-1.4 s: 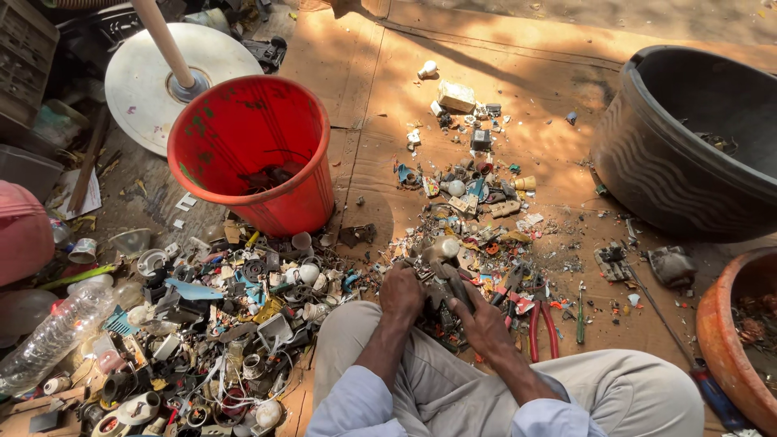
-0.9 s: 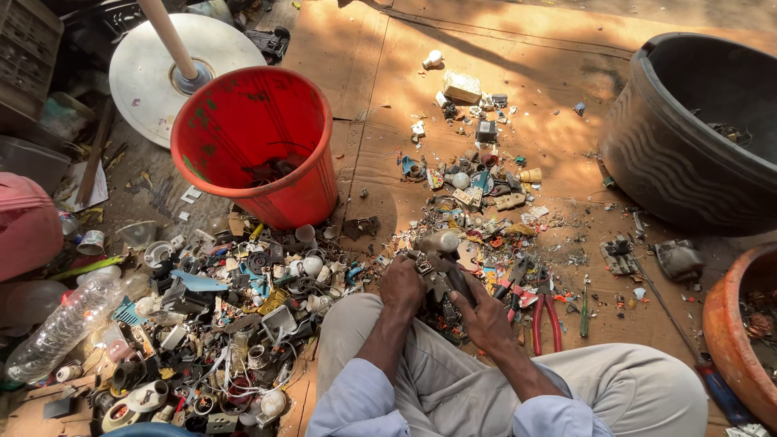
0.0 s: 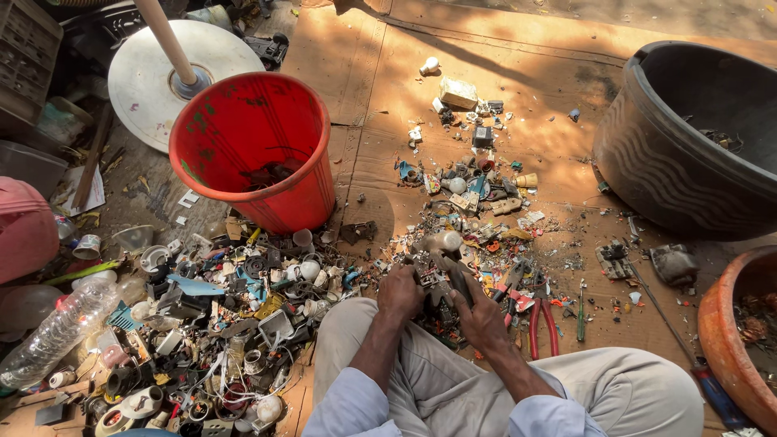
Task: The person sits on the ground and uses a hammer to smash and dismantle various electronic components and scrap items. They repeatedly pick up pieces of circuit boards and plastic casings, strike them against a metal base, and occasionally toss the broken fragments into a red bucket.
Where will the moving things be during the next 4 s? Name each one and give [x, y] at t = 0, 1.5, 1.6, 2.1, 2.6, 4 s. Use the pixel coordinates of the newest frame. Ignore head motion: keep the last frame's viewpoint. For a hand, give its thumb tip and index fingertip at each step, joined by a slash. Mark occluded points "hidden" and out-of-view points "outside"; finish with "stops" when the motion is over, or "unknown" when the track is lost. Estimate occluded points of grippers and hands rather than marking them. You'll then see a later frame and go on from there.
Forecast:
hammer with dark handle: [456, 276] [493, 288] [493, 288] [493, 288] [493, 288] [483, 299]
small electrical switch component: [427, 276] [463, 288] [469, 286] [454, 267] [428, 280] [429, 284]
left hand: [415, 291]/[414, 274] [455, 291]/[463, 285] [461, 298]/[469, 287] [443, 275]/[447, 263] [425, 270]/[427, 253] [402, 270]/[400, 275]
right hand: [452, 290]/[467, 270] [467, 289]/[464, 294] [468, 292]/[467, 297] [488, 275]/[481, 274] [431, 302]/[434, 287] [473, 290]/[484, 294]

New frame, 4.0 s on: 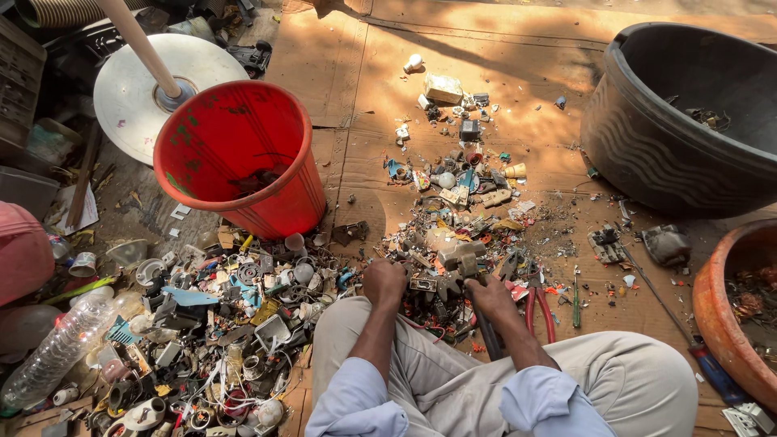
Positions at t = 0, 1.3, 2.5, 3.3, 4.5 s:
hammer with dark handle: [476, 291] [452, 260] [444, 269] [463, 265] [493, 279]
left hand: [396, 267]/[394, 273] [393, 267]/[392, 274] [394, 266]/[392, 274] [387, 248]/[386, 252] [391, 256]/[384, 259]
right hand: [468, 283]/[480, 287] [446, 271]/[458, 252] [437, 279]/[445, 264] [457, 272]/[464, 263] [464, 312]/[464, 315]

